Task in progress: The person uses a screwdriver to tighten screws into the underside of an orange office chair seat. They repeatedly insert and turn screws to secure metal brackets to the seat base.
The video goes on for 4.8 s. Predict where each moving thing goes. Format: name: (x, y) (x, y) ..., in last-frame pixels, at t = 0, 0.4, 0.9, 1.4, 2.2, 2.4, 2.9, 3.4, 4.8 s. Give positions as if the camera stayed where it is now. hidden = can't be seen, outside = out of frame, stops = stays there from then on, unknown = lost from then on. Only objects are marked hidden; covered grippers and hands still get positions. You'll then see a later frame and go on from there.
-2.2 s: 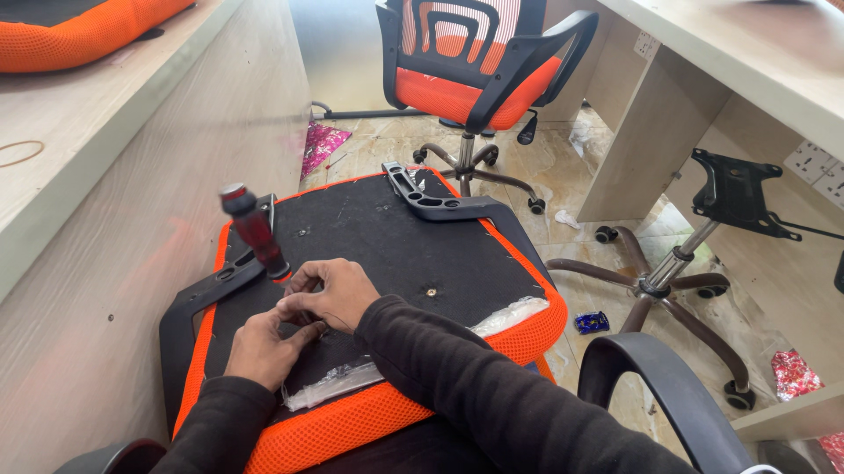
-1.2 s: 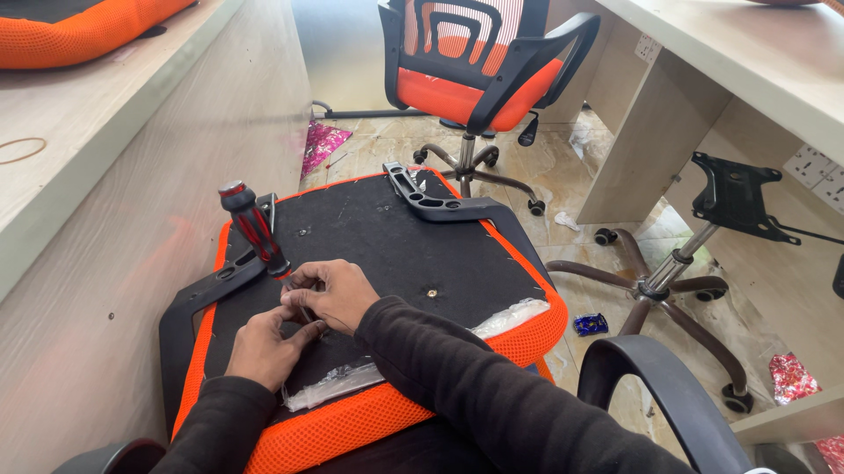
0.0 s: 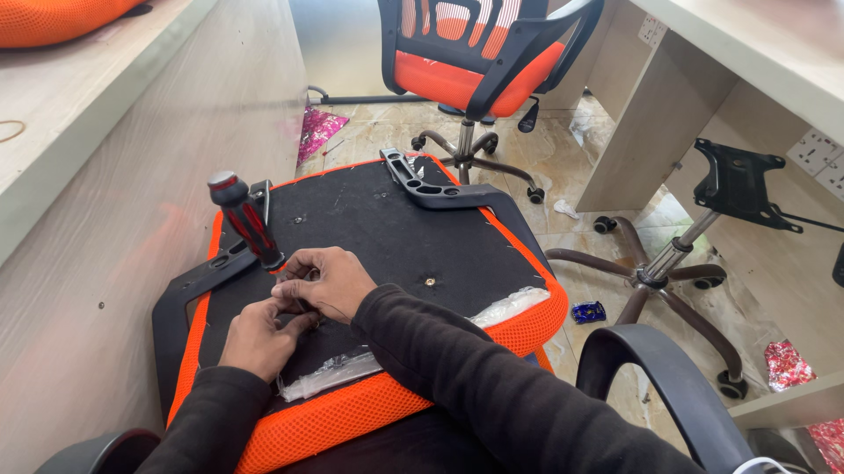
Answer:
red and black screwdriver: (261, 241) (256, 242) (256, 240) (255, 240) (256, 242) (258, 243) (252, 246) stops

